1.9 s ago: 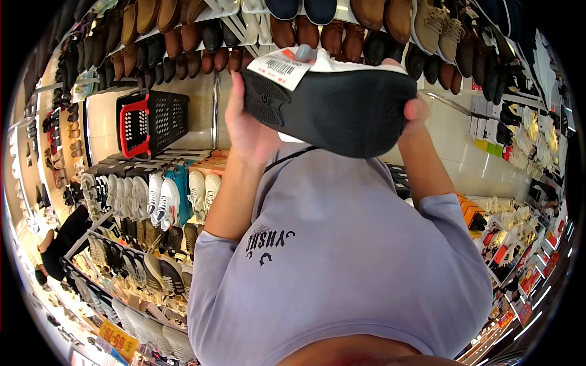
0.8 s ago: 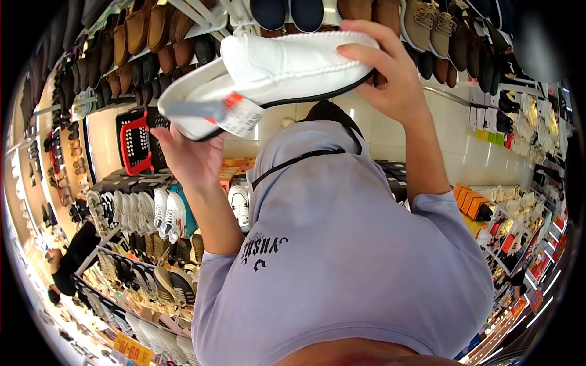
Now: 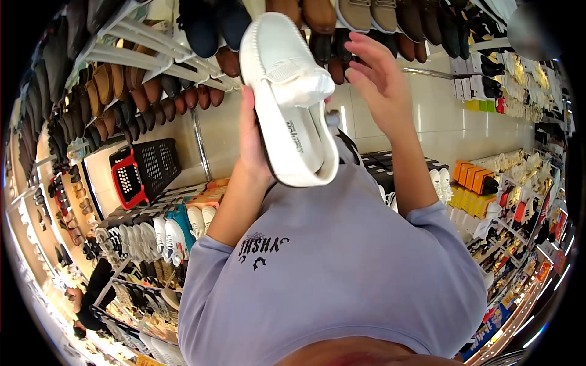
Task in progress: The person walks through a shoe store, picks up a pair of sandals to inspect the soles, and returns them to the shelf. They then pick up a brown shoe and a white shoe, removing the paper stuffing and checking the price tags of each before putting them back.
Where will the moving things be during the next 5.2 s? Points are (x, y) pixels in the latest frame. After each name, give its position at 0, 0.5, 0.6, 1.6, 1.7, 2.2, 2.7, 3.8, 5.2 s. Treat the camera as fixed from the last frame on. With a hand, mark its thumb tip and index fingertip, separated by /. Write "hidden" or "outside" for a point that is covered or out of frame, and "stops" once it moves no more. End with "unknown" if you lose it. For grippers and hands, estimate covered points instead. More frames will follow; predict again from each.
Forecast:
white loafer with black sole: (287, 102) (403, 113) (417, 115) (441, 89) (437, 88) (427, 93) (430, 98) (445, 109) (265, 116)
white paper shoe stuffing: (304, 89) (427, 103) (443, 106) (515, 130) (512, 124) (484, 116) (473, 117) (470, 117) (300, 114)
left hand: (238, 83)/(305, 71) (394, 87)/(400, 93) (412, 92)/(412, 93) (436, 56)/(454, 71) (428, 53)/(451, 66) (414, 56)/(429, 66) (424, 69)/(428, 72) (452, 84)/(436, 78) (242, 115)/(270, 90)
right hand: (349, 75)/(346, 47) (417, 113)/(435, 91) (435, 110)/(453, 95) (517, 155)/(530, 144) (522, 154)/(531, 141) (498, 141)/(509, 118) (480, 137)/(491, 122) (468, 129)/(485, 119) (336, 120)/(290, 117)

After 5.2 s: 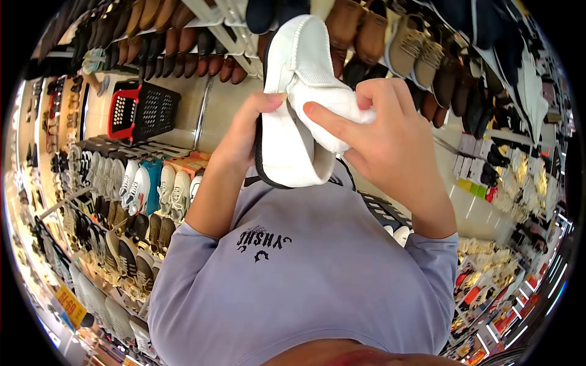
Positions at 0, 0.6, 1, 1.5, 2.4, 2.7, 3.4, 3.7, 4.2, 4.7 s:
white loafer with black sole: (295, 102) (267, 84) (309, 100) (396, 130) (437, 168) (434, 164) (401, 106) (405, 111) (443, 149) (493, 173)
white paper shoe stuffing: (330, 113) (297, 109) (314, 116) (392, 131) (427, 177) (425, 176) (386, 124) (382, 127) (415, 152) (472, 155)
left hand: (279, 90)/(307, 85) (247, 47)/(282, 68) (306, 47)/(342, 83) (413, 88)/(425, 122) (458, 144)/(453, 165) (454, 137)/(448, 160) (424, 62)/(426, 105) (430, 73)/(429, 124) (468, 119)/(458, 158) (514, 157)/(507, 188)
right hand: (355, 133)/(322, 111) (281, 119)/(268, 72) (326, 136)/(381, 104) (439, 158)/(461, 147) (471, 201)/(474, 191) (470, 194)/(470, 186) (463, 117)/(473, 109) (461, 132)/(468, 128) (472, 179)/(474, 173) (488, 226)/(490, 211)

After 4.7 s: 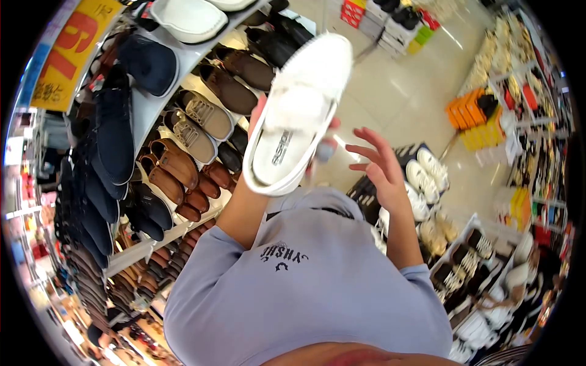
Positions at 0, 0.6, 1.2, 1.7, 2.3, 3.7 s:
white loafer with black sole: (298, 114) (342, 103) outside outside stops
white paper shoe stuffing: (299, 108) (345, 118) outside hidden hidden outside
left hand: (254, 92)/(321, 98) (299, 59)/(330, 87) (297, 41)/(316, 61) (325, 41)/(331, 56) (363, 30)/(363, 38) outside
right hand: (369, 161)/(366, 127) (398, 71)/(385, 76) outside outside outside outside

